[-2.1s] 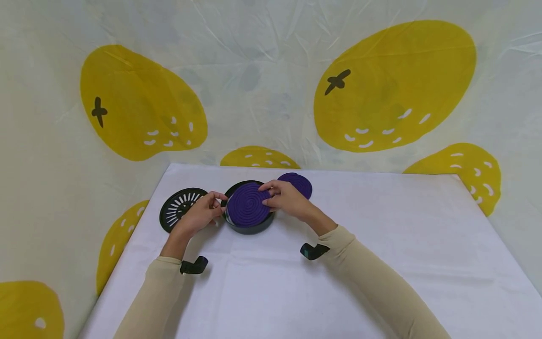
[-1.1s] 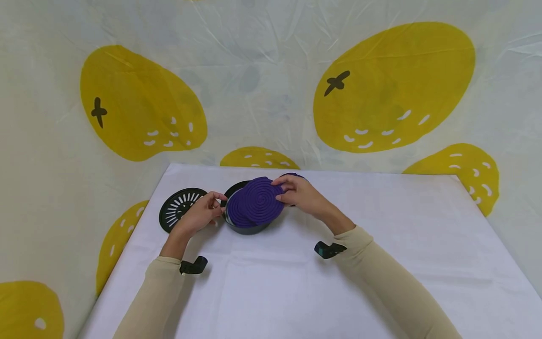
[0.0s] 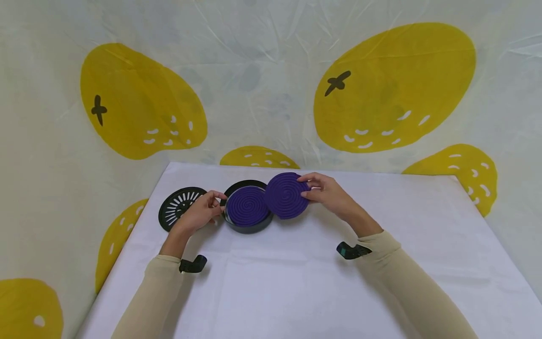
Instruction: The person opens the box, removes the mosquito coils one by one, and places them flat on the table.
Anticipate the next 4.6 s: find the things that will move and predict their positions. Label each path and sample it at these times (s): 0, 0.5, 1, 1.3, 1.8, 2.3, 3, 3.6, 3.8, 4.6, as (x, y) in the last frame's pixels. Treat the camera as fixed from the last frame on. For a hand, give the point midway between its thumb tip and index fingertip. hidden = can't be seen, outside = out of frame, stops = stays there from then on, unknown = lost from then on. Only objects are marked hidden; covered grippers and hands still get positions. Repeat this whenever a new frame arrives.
purple mosquito coil: (287, 196) (298, 194) (308, 189) (312, 189) (317, 187) (321, 186) (330, 186) (333, 188) stops
right hand: (305, 189) (316, 188) (326, 183) (330, 183) (336, 181) (340, 180) (350, 180) stops

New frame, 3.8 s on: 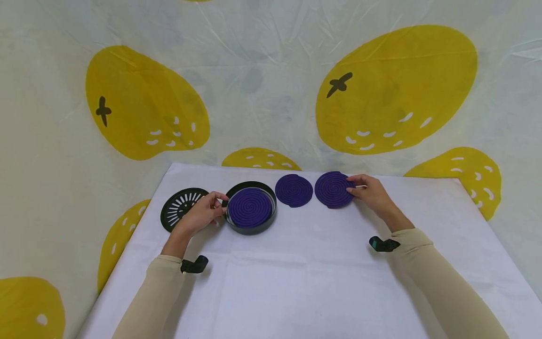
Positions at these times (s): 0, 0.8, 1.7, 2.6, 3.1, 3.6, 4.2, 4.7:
right hand: (355, 186) (355, 182) (330, 182) (305, 185) (293, 188) (281, 193) (270, 196) (264, 197)

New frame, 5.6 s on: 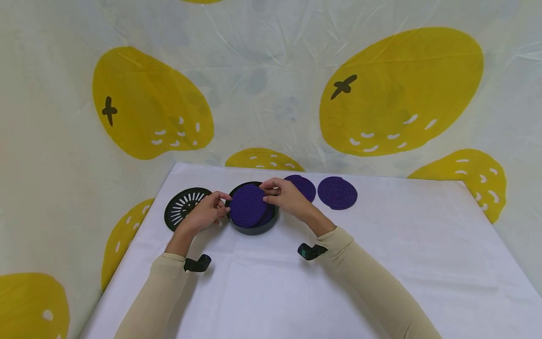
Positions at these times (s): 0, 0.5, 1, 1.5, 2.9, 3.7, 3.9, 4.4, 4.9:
purple mosquito coil: (248, 205) (247, 205) (253, 203) (264, 201) (306, 194) (322, 195) (326, 195) (337, 194) (345, 193)
right hand: (266, 194) (264, 200) (271, 198) (283, 194) (326, 190) (343, 191) (347, 191) (359, 190) (367, 189)

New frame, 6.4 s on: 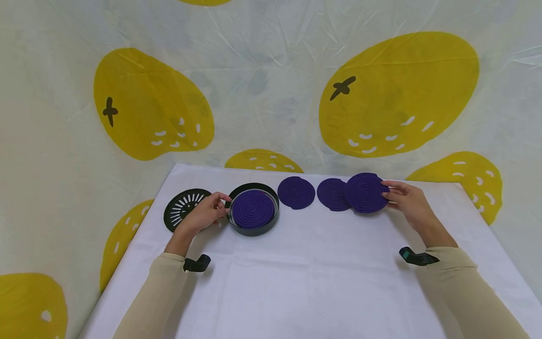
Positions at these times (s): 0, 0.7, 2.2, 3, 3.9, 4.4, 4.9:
purple mosquito coil: (367, 193) (375, 193) (379, 195) stops
right hand: (389, 189) (396, 188) (402, 191) (402, 194) (378, 192) (362, 194) (350, 195)

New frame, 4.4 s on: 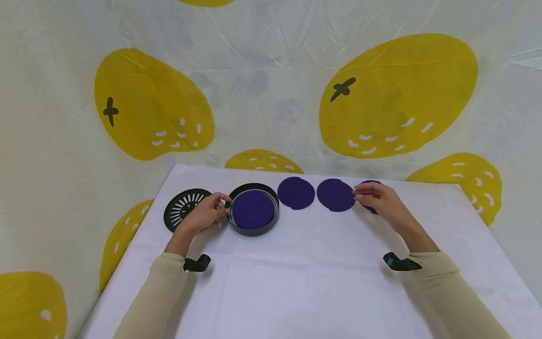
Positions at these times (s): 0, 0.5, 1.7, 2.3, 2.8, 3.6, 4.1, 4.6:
right hand: (362, 195) (350, 195) (316, 197) (300, 197) (284, 198) (272, 198) (266, 199) (262, 199)

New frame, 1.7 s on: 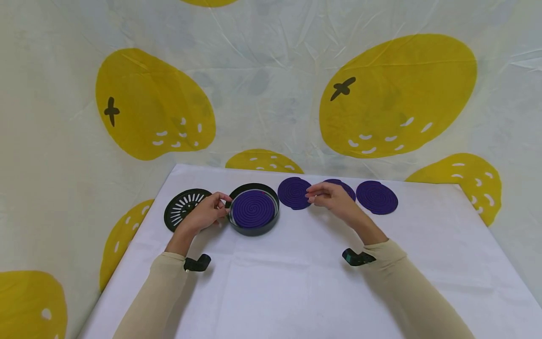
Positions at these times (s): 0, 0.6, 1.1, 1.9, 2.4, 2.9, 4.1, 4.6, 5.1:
right hand: (316, 196) (300, 197) (285, 198) (273, 198) (266, 199) (262, 198) (265, 200) stops

